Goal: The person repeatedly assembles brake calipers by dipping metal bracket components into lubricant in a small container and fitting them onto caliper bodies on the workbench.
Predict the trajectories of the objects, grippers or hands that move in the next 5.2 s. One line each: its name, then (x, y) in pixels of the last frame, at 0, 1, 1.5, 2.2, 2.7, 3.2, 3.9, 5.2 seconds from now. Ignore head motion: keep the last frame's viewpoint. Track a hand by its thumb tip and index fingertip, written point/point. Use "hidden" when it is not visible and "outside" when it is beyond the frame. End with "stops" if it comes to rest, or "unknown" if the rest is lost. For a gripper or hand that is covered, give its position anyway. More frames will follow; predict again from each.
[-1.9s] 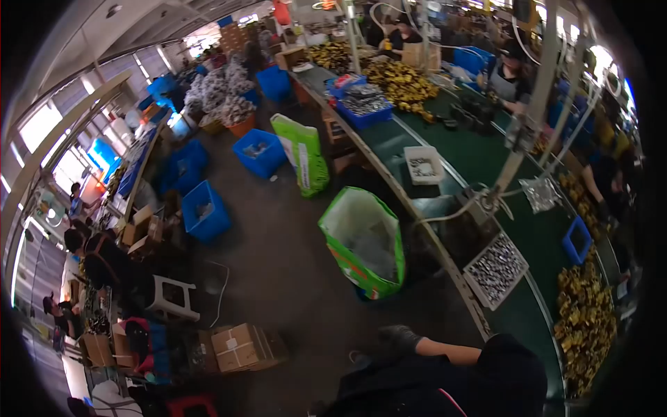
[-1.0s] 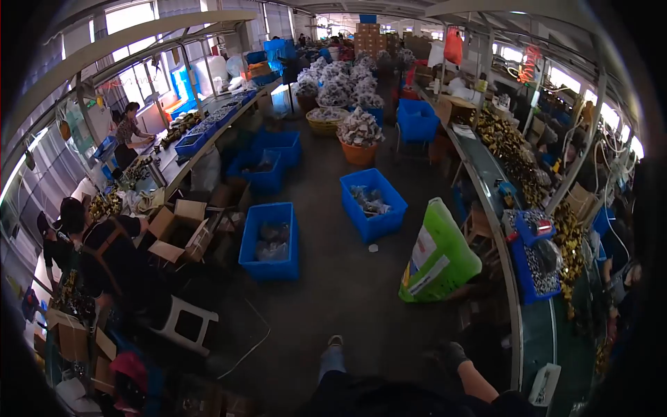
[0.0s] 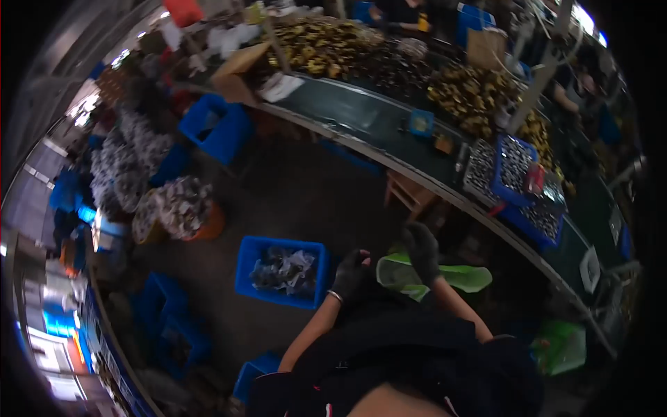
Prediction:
gold brake caliper body: hidden (436, 95) (436, 95) (420, 80) (402, 92) (406, 80) (396, 84) (392, 111)
black bracket with pins: hidden hidden hidden (425, 110) (427, 91) (418, 88) (423, 97) (421, 117)
left hand: (369, 260)/(368, 255) (367, 98)/(370, 102) (427, 85)/(423, 87) (416, 71)/(424, 79) (403, 87)/(405, 93) (407, 76)/(406, 79) (396, 78)/(399, 85) (390, 101)/(397, 113)
right hand: (408, 235)/(410, 225) (383, 87)/(384, 88) (401, 117)/(403, 115) (427, 109)/(429, 110) (425, 91)/(425, 93) (419, 88)/(422, 90) (423, 96)/(422, 100) (419, 117)/(421, 119)

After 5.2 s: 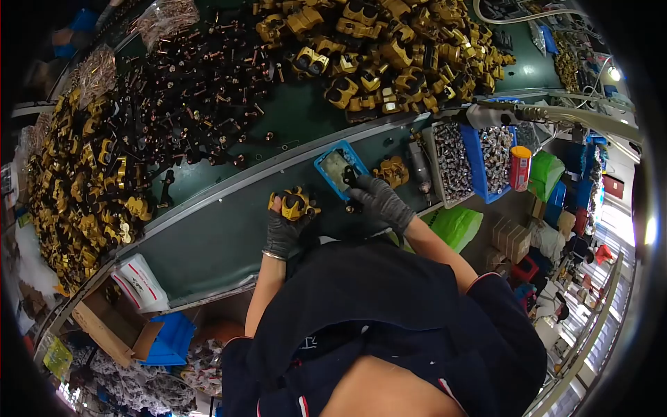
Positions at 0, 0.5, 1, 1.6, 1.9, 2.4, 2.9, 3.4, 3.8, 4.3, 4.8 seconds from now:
gold brake caliper body: (294, 203) (291, 202) (301, 200) (291, 206) (239, 216) (105, 148) hidden hidden hidden hidden hidden
black bracket with pins: (350, 187) (336, 192) (325, 194) (315, 195) (242, 197) hidden hidden hidden hidden hidden hidden
gold brake caliper body: (341, 92) (341, 92) (341, 92) (341, 92) (341, 92) (341, 92) (341, 96) (300, 100) (291, 181) (292, 192) (298, 199)
black bracket with pins: hidden hidden hidden hidden hidden hidden hidden (337, 167) (344, 158) (335, 164) (326, 191)
left hand: (276, 197)/(297, 192) (289, 203)/(281, 191) (314, 209)/(286, 190) (304, 209)/(282, 194) (224, 214)/(237, 199) (111, 145)/(113, 136) (340, 88)/(307, 94) (297, 99)/(296, 91) (283, 179)/(283, 169) (298, 195)/(280, 177) (313, 213)/(290, 183)
right hand: (352, 195)/(351, 184) (342, 198)/(338, 189) (334, 201)/(336, 189) (325, 197)/(325, 183) (274, 183)/(274, 166) (220, 166)/(223, 164) (311, 202)/(303, 193) (338, 168)/(336, 164) (353, 163)/(347, 155) (341, 167)/(336, 156) (334, 191)/(326, 180)

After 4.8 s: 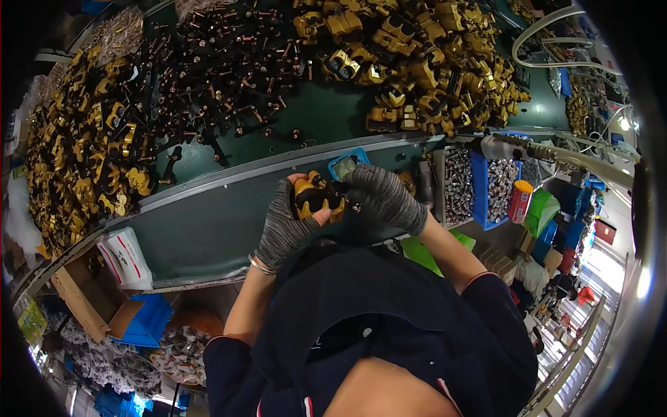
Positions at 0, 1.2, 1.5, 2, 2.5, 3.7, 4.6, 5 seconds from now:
gold brake caliper body: (316, 197) (97, 183) hidden hidden hidden hidden hidden hidden
gold brake caliper body: (406, 183) (406, 183) (406, 183) (411, 190) (353, 209) (298, 192) (278, 203) (131, 186)
black bracket with pins: hidden hidden (346, 133) (433, 162) (385, 187) (327, 189) (290, 190) (112, 173)
left hand: (331, 214)/(310, 180) (95, 190)/(97, 172) (313, 138)/(296, 123) (414, 204)/(423, 181) (343, 216)/(361, 191) (314, 201)/(281, 179) (259, 196)/(270, 182) (112, 193)/(128, 169)
right hand: (352, 195)/(346, 183) (273, 134)/(276, 126) (342, 133)/(352, 111) (440, 160)/(438, 145) (384, 178)/(381, 168) (333, 197)/(335, 183) (296, 218)/(300, 189) (258, 145)/(255, 123)

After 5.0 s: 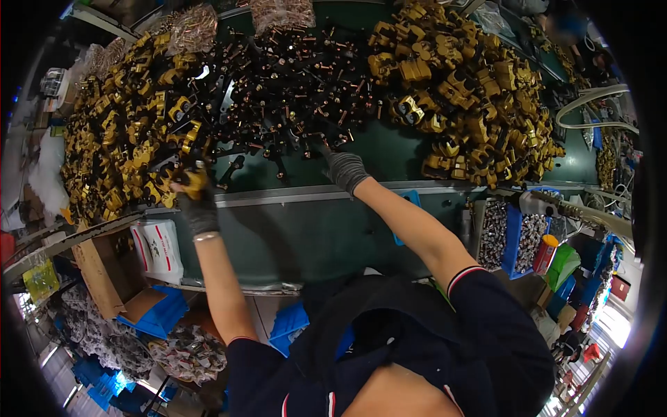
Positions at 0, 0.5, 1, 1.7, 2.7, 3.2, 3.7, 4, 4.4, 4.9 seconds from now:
gold brake caliper body: (410, 109) (410, 109) (410, 109) (412, 112) (359, 231) (365, 218) (376, 223) (379, 225) (379, 227) (376, 232)
black bracket with pins: (325, 148) (365, 178) (416, 206) (455, 219) (400, 218) (422, 226) (400, 232) (398, 228) (400, 226) (389, 238)
left hand: (169, 184)/(189, 165) (239, 151)/(221, 138) (322, 137)/(285, 139) (424, 118)/(413, 91) (341, 207)/(359, 214) (362, 202)/(372, 204) (378, 212)/(371, 204) (389, 220)/(373, 205) (385, 225)/(370, 210) (355, 236)/(365, 217)
right hand: (323, 172)/(322, 150) (364, 187)/(365, 172) (424, 212)/(418, 191) (452, 237)/(459, 223) (399, 219)/(402, 216) (426, 234)/(420, 231) (405, 239)/(406, 232) (404, 237)/(406, 228) (408, 239)/(412, 231) (398, 257)/(405, 216)

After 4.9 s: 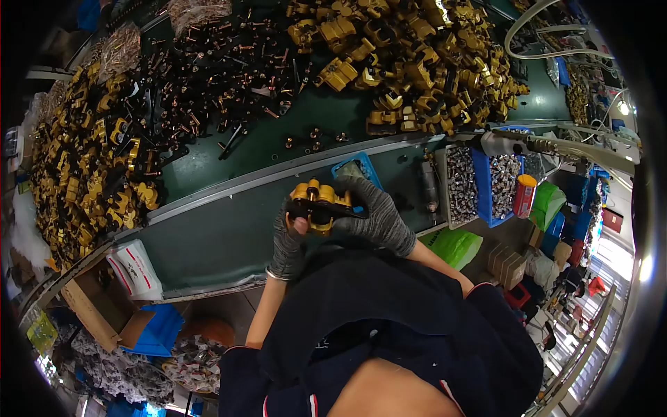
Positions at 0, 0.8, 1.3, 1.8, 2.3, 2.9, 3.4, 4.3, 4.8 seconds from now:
gold brake caliper body: (318, 205) (194, 187) (82, 163) hidden hidden hidden hidden hidden hidden
black bracket with pins: (328, 210) (195, 170) hidden hidden hidden hidden hidden hidden hidden
gold brake caliper body: (382, 121) (382, 121) (382, 121) (385, 114) (325, 156) (303, 206) (318, 211) (295, 206) (62, 166)
black bracket with pins: hidden hidden (325, 122) (374, 165) (359, 183) (345, 184) (340, 206) (292, 188) hidden
left hand: (290, 215)/(304, 192) (171, 191)/(191, 169) (81, 158)/(89, 147) (380, 140)/(384, 109) (304, 150)/(318, 136) (296, 205)/(297, 194) (318, 211)/(309, 200) (285, 208)/(285, 193) (55, 177)/(61, 160)
right hand: (337, 228)/(341, 181) (334, 192)/(339, 151) (330, 130)/(327, 122) (381, 163)/(377, 151) (364, 187)/(361, 179) (351, 192)/(348, 184) (344, 210)/(344, 198) (308, 192)/(310, 181) (334, 153)/(337, 138)

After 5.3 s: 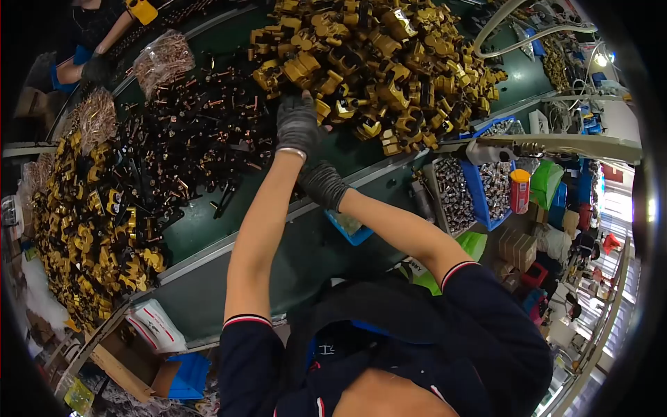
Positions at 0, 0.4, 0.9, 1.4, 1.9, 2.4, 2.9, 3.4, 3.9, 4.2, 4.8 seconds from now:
gold brake caliper body: (302, 104) (306, 126) (301, 224) (308, 226) (319, 229) (326, 239) (181, 258) (67, 256) hidden hidden hidden
black bracket with pins: (319, 194) (332, 194) (351, 216) (349, 216) (342, 224) (339, 225) (176, 244) hidden hidden hidden hidden
black bracket with pins: hidden hidden (225, 203) (225, 203) (225, 203) (225, 203) (221, 204) (326, 198) (395, 209) (376, 216) (352, 220)
gold brake caliper body: hidden hidden hidden hidden hidden hidden hidden hidden (344, 107) (340, 116) (276, 198)
left hand: (327, 122)/(307, 91) (321, 133)/(299, 115) (286, 226)/(298, 213) (304, 229)/(304, 218) (322, 237)/(304, 220) (336, 247)/(311, 232) (167, 269)/(170, 250) (82, 238)/(70, 237) (328, 100)/(352, 104) (336, 111)/(342, 115) (255, 200)/(273, 184)
right hand: (308, 191)/(304, 179) (336, 201)/(331, 191) (359, 221)/(354, 210) (359, 223)/(352, 218) (353, 230)/(349, 220) (348, 230)/(345, 221) (242, 206)/(231, 197) (334, 206)/(332, 194) (392, 222)/(394, 213) (380, 218)/(381, 211) (349, 225)/(349, 220)

